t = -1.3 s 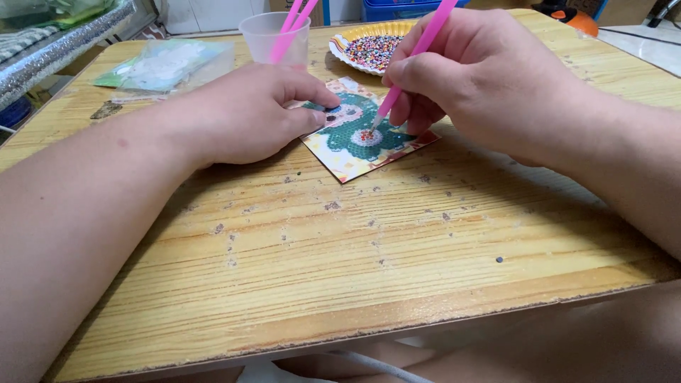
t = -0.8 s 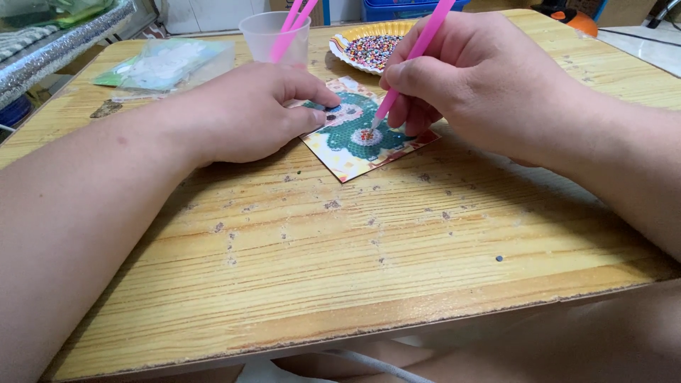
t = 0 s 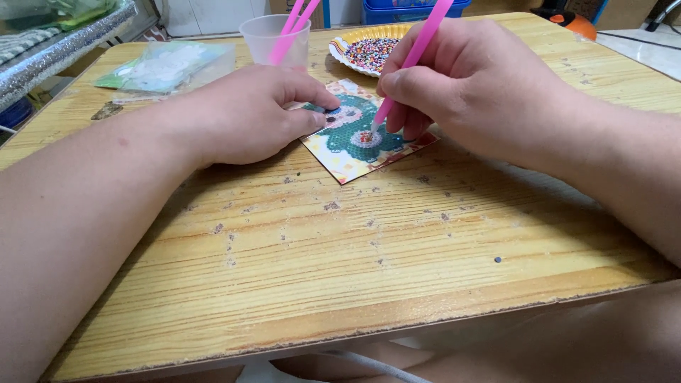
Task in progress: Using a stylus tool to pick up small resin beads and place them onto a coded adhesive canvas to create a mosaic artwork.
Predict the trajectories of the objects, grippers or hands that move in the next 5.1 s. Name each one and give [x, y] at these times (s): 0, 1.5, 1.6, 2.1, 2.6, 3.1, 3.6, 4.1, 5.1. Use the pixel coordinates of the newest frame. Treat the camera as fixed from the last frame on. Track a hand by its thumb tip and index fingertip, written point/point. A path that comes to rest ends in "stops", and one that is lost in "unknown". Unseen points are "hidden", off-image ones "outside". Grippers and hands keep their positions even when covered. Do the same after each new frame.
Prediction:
pink stylus pen: [410, 64] [465, 41] [462, 42] [418, 64] [416, 69] [425, 41] [437, 13] [457, 26] [442, 26]
right hand: [391, 80]/[385, 104] [449, 42]/[437, 58] [445, 46]/[431, 63] [385, 83]/[393, 104] [381, 85]/[392, 106] [409, 39]/[409, 67] outside/[433, 20] [440, 10]/[423, 34] [436, 16]/[433, 55]

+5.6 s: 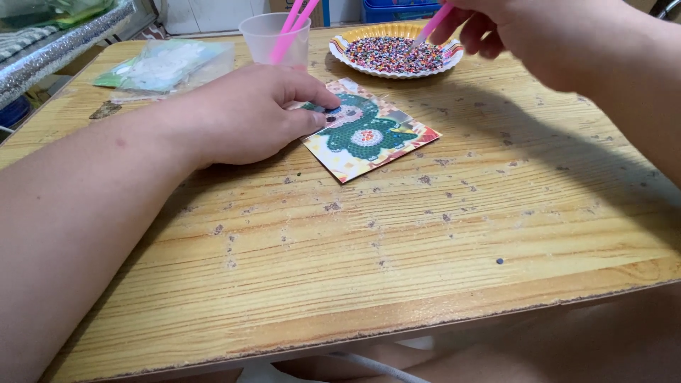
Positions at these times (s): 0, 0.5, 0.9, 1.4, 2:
pink stylus pen: [445, 11] [411, 54] [410, 56] [412, 57] [479, 33]
right hand: [452, 4]/[435, 46] [386, 63]/[387, 87] [385, 65]/[386, 91] [388, 66]/[388, 86] [481, 19]/[473, 37]

